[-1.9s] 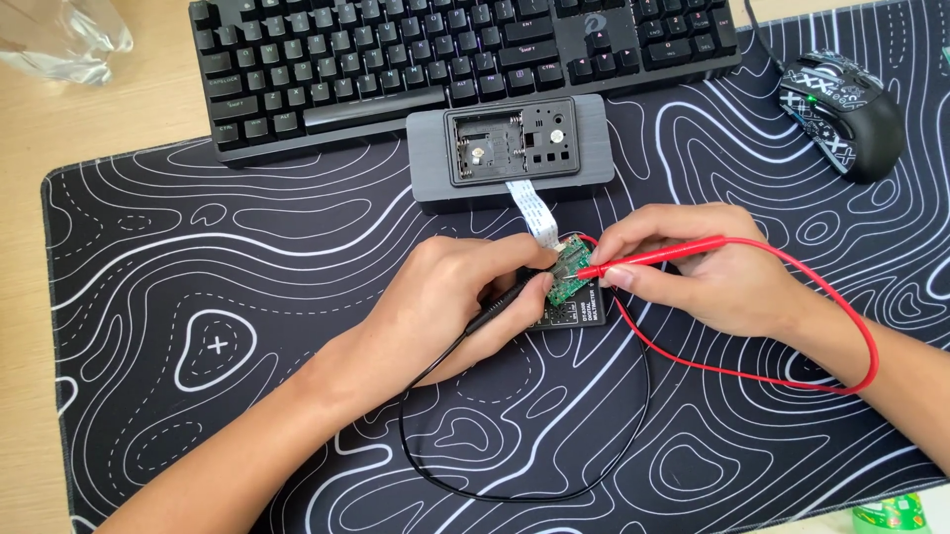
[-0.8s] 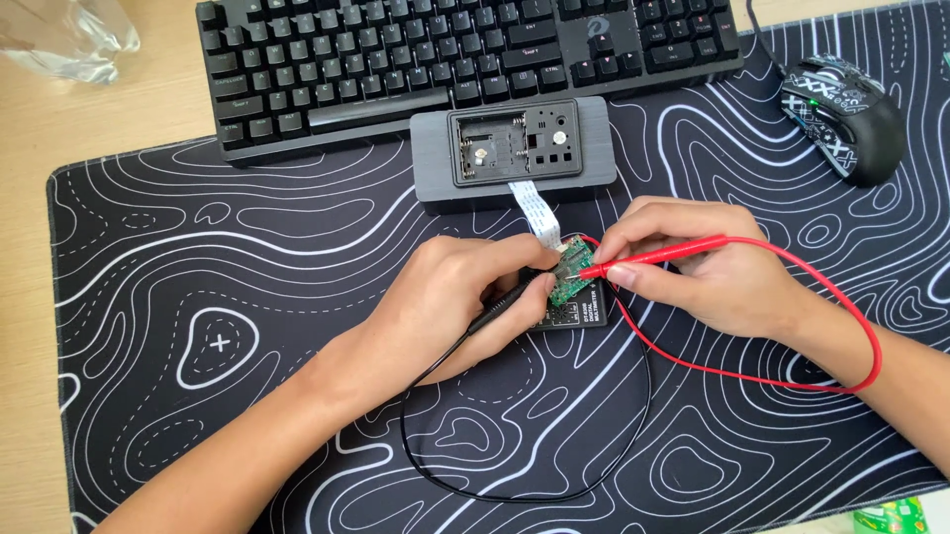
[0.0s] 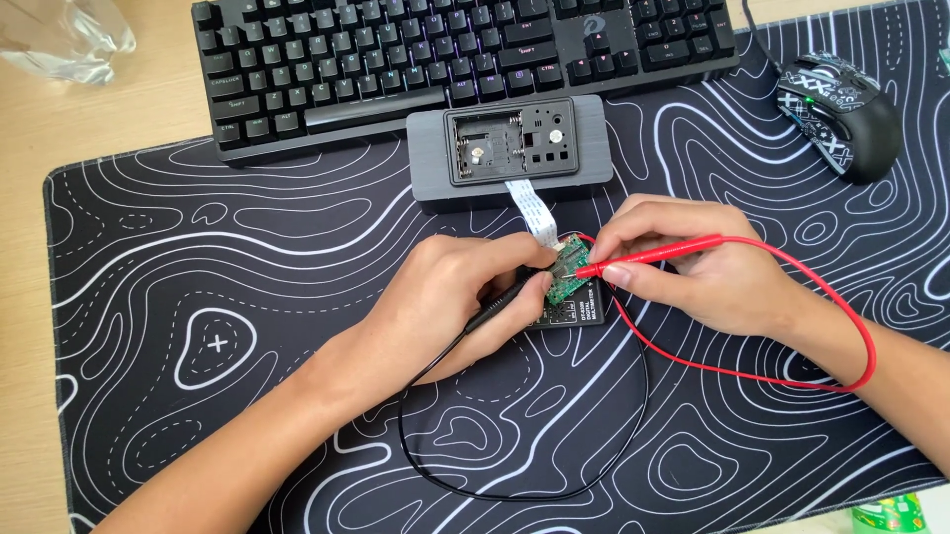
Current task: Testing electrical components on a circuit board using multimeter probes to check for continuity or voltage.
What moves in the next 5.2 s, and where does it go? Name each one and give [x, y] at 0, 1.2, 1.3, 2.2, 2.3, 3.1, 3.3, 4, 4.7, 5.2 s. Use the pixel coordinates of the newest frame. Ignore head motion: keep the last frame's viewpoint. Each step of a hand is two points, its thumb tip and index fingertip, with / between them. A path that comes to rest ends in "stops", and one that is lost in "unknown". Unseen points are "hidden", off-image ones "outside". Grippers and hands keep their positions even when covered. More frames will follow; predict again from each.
red multimeter probe: [649, 255] [650, 263] [650, 263] [652, 261] [656, 254] [657, 249] [665, 239] [663, 243] [673, 242] [683, 265]
black multimeter probe: [494, 306] [478, 300] [477, 306] [490, 311] [492, 312] [490, 304] [489, 305] [488, 303] [487, 297] [493, 286]
left hand: [548, 282]/[552, 279] [535, 279]/[548, 275] [534, 285]/[547, 281] [543, 283]/[540, 293] [544, 286]/[537, 296] [538, 275]/[545, 276] stops
right hand: [608, 271]/[594, 262] [607, 277]/[597, 266] [607, 277]/[596, 266] [608, 272]/[596, 263] [611, 267]/[600, 261] [613, 264]/[603, 255] [620, 254]/[612, 243] [622, 259]/[608, 246] [633, 261]/[620, 242] [644, 280]/[631, 259]

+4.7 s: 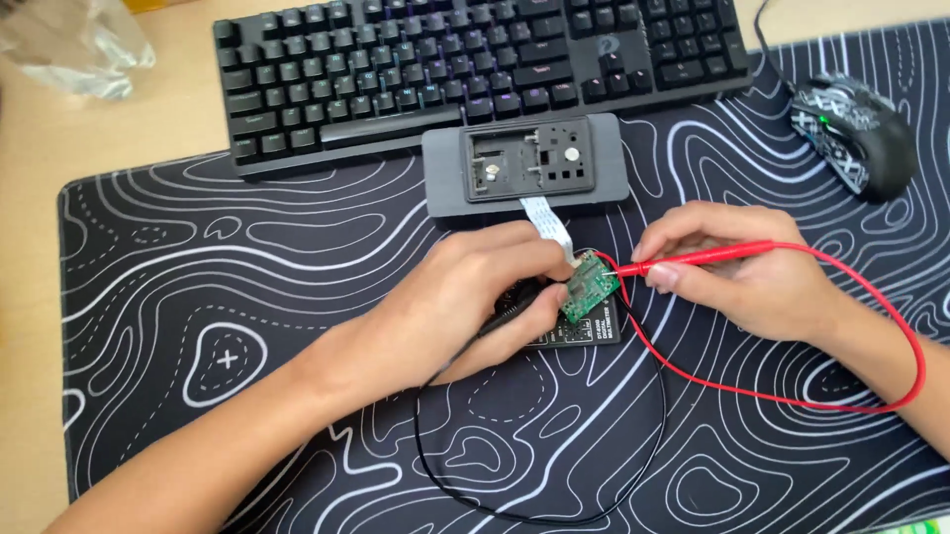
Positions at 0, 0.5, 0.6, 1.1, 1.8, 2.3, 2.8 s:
red multimeter probe: [695, 258] [706, 282] [706, 281] [703, 280] [699, 281] stops
left hand: [564, 291]/[564, 297] [576, 280]/[567, 295] [578, 278]/[574, 293] [575, 290]/[582, 291] [575, 289]/[585, 286] [569, 290]/[580, 284] [571, 296]/[586, 289]
right hand: [653, 277]/[640, 257] [665, 296]/[652, 275] [667, 297]/[650, 276] [660, 295]/[647, 271] [656, 298]/[640, 279] [658, 292]/[643, 273] [658, 288]/[642, 272]

